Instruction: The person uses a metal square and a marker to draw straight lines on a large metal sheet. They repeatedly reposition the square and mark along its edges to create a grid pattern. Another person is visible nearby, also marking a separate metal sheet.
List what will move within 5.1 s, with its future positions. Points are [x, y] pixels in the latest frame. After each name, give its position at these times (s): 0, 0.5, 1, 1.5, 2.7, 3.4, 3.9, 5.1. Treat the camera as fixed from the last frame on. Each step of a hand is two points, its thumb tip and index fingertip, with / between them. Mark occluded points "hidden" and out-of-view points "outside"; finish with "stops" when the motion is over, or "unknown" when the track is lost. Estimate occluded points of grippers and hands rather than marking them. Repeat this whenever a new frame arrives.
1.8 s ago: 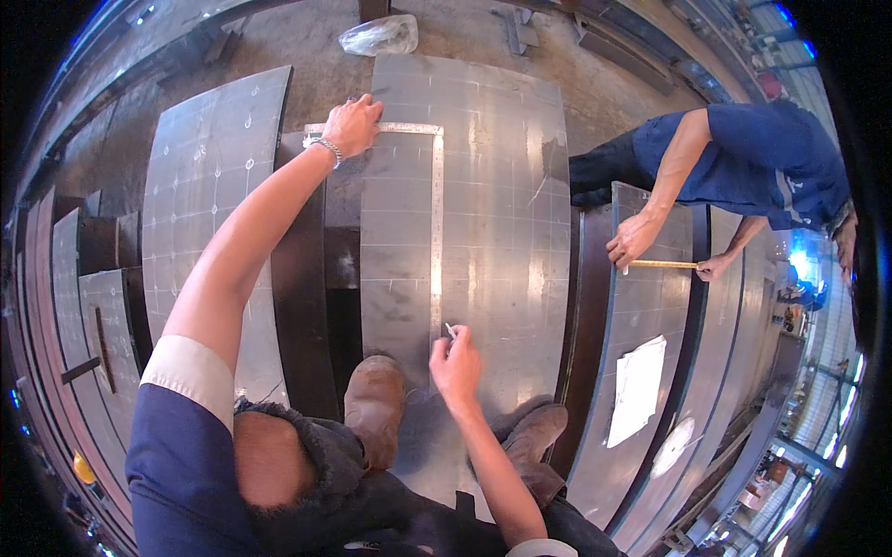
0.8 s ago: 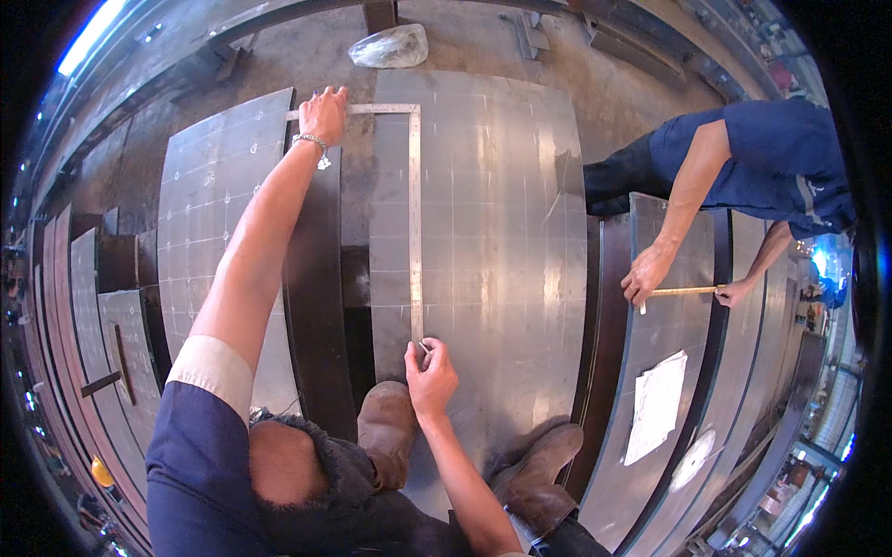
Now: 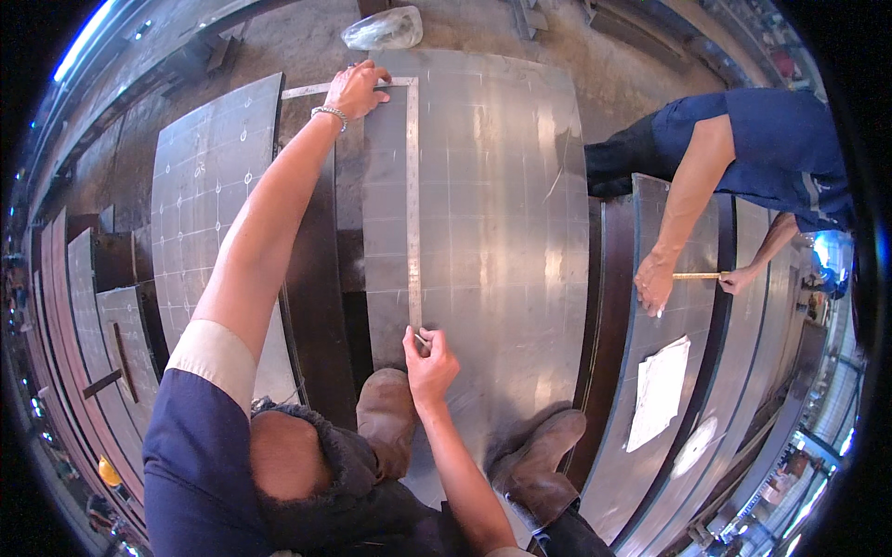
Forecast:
white chalk marker: [421, 338] [421, 339] [424, 339] [422, 341] [419, 340] [423, 337] [423, 338] [449, 156]
left hand: [385, 95]/[386, 81] [392, 84]/[389, 74] [394, 83]/[388, 75] [393, 82]/[388, 74] [393, 82]/[388, 76] [402, 148]/[390, 77] [403, 149]/[390, 77] [414, 166]/[420, 93]
right hand: [410, 329]/[423, 335] [410, 332]/[423, 337] [412, 330]/[425, 335] [412, 331]/[425, 337] [410, 333]/[424, 338] [413, 328]/[426, 335] [411, 329]/[425, 335] [448, 176]/[454, 157]

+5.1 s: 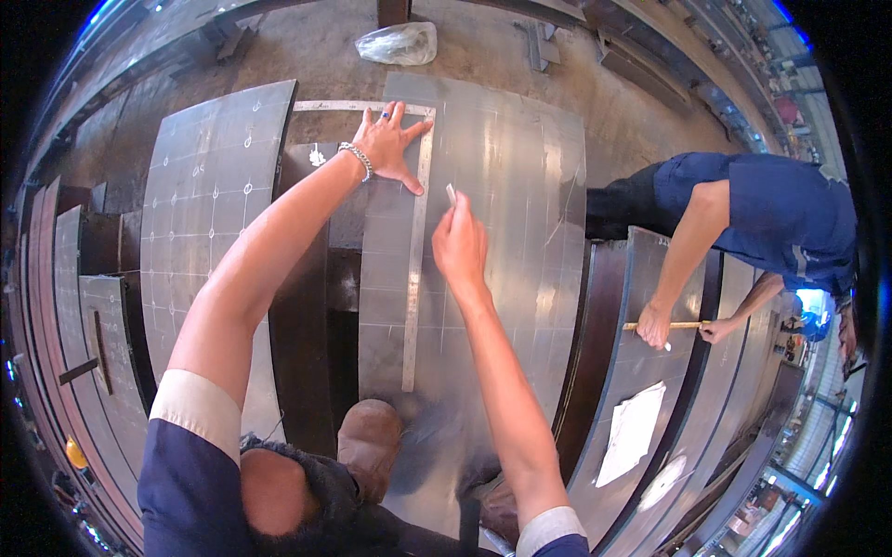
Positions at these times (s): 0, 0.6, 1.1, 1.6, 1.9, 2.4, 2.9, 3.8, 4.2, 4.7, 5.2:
L-shaped metal square: [420, 216] [417, 220] [420, 215] [419, 212] [413, 217] [393, 213] stops
white chalk marker: [452, 194] [430, 159] [420, 355] [433, 370] [414, 365] [388, 364] stops
left hand: [414, 197]/[429, 122] [408, 195]/[425, 120] [415, 194]/[428, 120] [413, 170]/[420, 117] [394, 133]/[407, 108] [374, 127]/[387, 105] [372, 120]/[380, 99] [388, 108]/[382, 91] [391, 113]/[376, 92] [405, 158]/[367, 137] [405, 159]/[367, 139]
right hand: [449, 214]/[457, 195] [420, 178]/[438, 157] [416, 375]/[423, 357] [429, 369]/[438, 370] [392, 371]/[411, 367] [373, 365]/[388, 364] stops

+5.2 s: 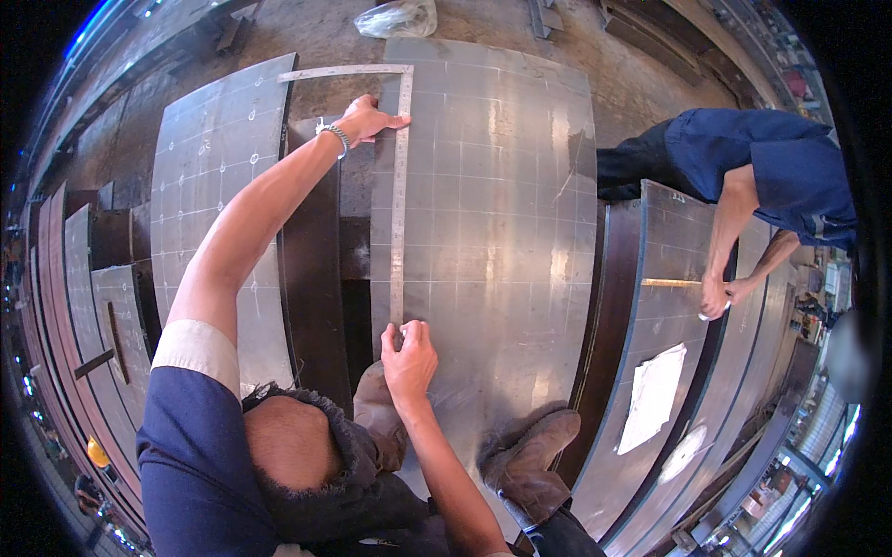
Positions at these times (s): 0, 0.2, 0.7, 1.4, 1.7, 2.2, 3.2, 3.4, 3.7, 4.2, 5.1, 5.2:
left hand: [413, 120]/[375, 105] [411, 120]/[374, 105] [412, 121]/[375, 104] [412, 119]/[375, 105] [412, 120]/[375, 104] [412, 120]/[374, 104] [412, 118]/[375, 104] [410, 122]/[372, 94] [410, 119]/[385, 120] stops

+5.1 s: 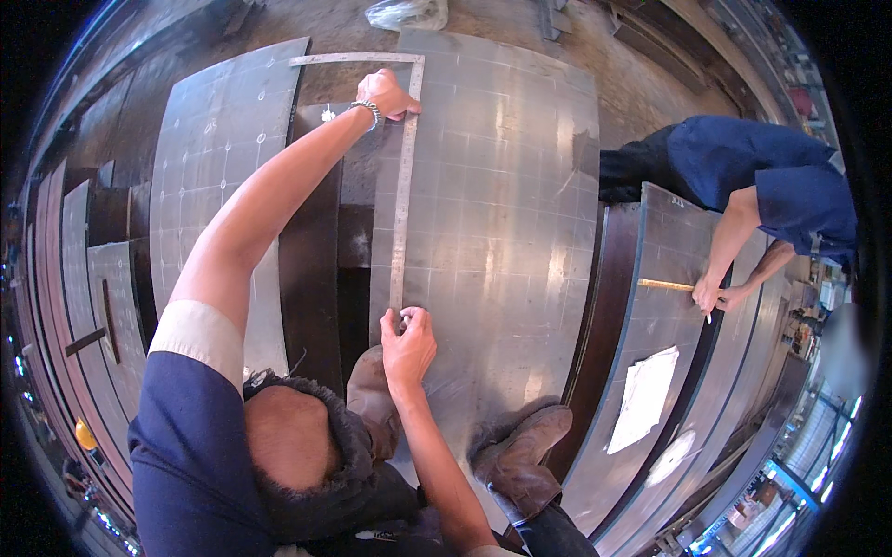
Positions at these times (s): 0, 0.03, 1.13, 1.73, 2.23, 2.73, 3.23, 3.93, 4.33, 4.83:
white chalk marker: [406, 316] [406, 317] [407, 312] [407, 312] [407, 312] [405, 311] [417, 254] [440, 156] [428, 109] [418, 191]
left hand: [417, 108]/[396, 108] [419, 108]/[397, 109] [420, 104]/[403, 97] [420, 105]/[408, 96] [418, 106]/[408, 101] [422, 118]/[410, 107] [398, 185]/[413, 107] stops
right hand: [391, 311]/[408, 314] [391, 311]/[408, 314] [393, 306]/[408, 309] [393, 306]/[410, 310] [392, 306]/[409, 308] [392, 305]/[408, 309] [393, 306]/[409, 310] [451, 129]/[450, 137] [431, 114]/[437, 108] [419, 209]/[422, 196]

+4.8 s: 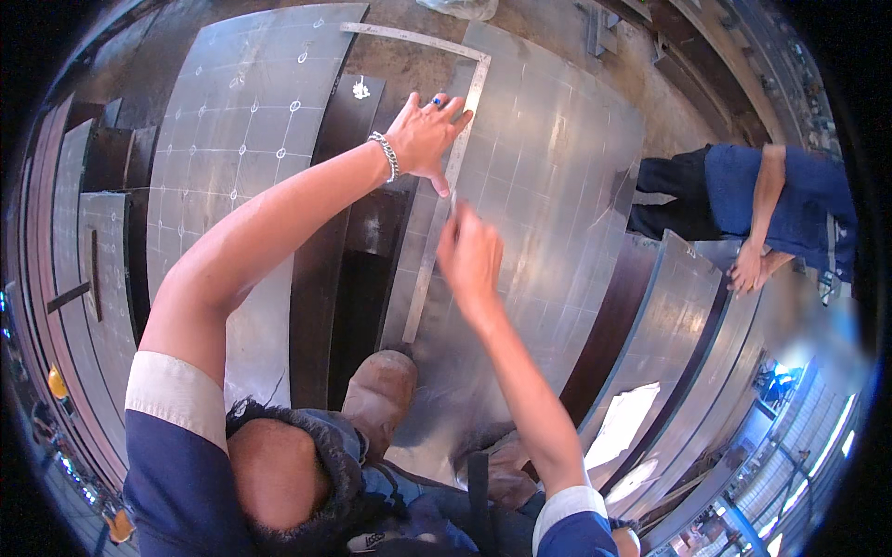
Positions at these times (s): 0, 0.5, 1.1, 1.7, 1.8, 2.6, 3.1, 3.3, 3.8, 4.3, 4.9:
L-shaped metal square: [454, 166] [455, 166] [452, 146] [457, 141] [457, 139] [501, 137] [499, 150] [497, 146] [491, 115] stops
white chalk marker: [454, 202] [534, 273] [476, 269] [437, 267] hidden hidden hidden hidden [501, 271] [467, 266] [459, 270]
left hand: [437, 191]/[467, 112] [436, 193]/[467, 112] [430, 191]/[409, 138] [400, 247]/[369, 234] [400, 237]/[370, 224] [348, 80]/[355, 39] [385, 63]/[392, 38] [378, 67]/[386, 45] [409, 7]/outside [445, 19]/[456, 12] [476, 34]/[471, 21]
right hand: [453, 221]/[456, 207] [517, 279]/[524, 281] [409, 310]/[419, 290] [414, 290]/[435, 273] [429, 283]/[448, 270] [522, 286]/[538, 283] [528, 299]/[543, 298] [529, 298]/[543, 297] [485, 265]/[505, 262] [454, 257]/[471, 251] [449, 264]/[469, 240]

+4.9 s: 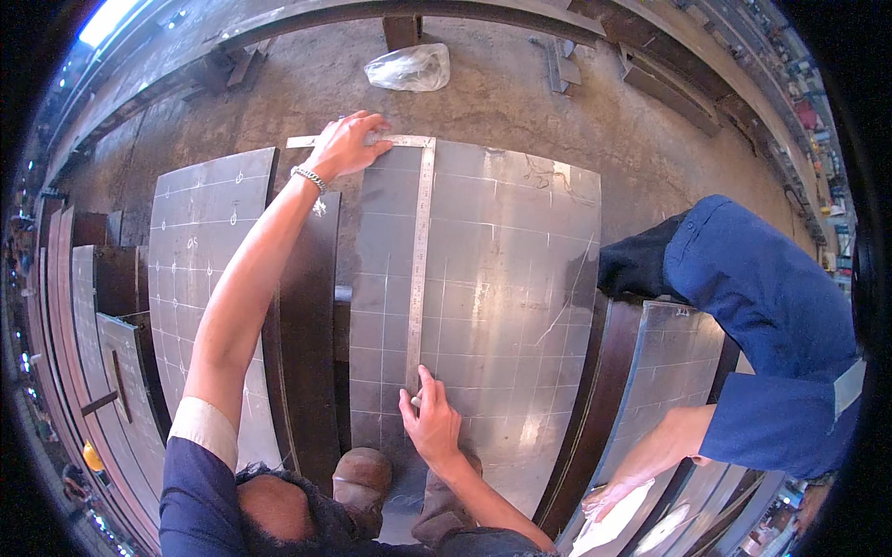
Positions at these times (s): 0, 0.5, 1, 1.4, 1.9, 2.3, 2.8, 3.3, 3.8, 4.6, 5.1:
L-shaped metal square: [421, 237] [423, 241] [423, 241] [421, 241] [422, 241] [424, 241] [424, 243] [426, 243] [427, 255] stops
white chalk marker: [415, 400] [415, 402] [413, 401] [414, 403] [414, 402] [415, 402] [415, 401] [419, 395] [476, 233] [445, 156] [456, 237]
left hand: [392, 147]/[387, 130] [425, 167]/[424, 138] [425, 168]/[423, 138] [425, 166]/[423, 138] [427, 166]/[424, 137] [427, 166]/[424, 137] [427, 178]/[425, 165] [420, 233]/[428, 166] stops
right hand: [406, 394]/[422, 370] [405, 395]/[418, 375] [405, 392]/[418, 374] [403, 394]/[417, 375] [403, 393]/[417, 374] [404, 393]/[418, 374] [404, 392]/[417, 374] [409, 391]/[421, 374] [483, 212]/[485, 216] [446, 164]/[451, 160] [451, 231]/[456, 236]

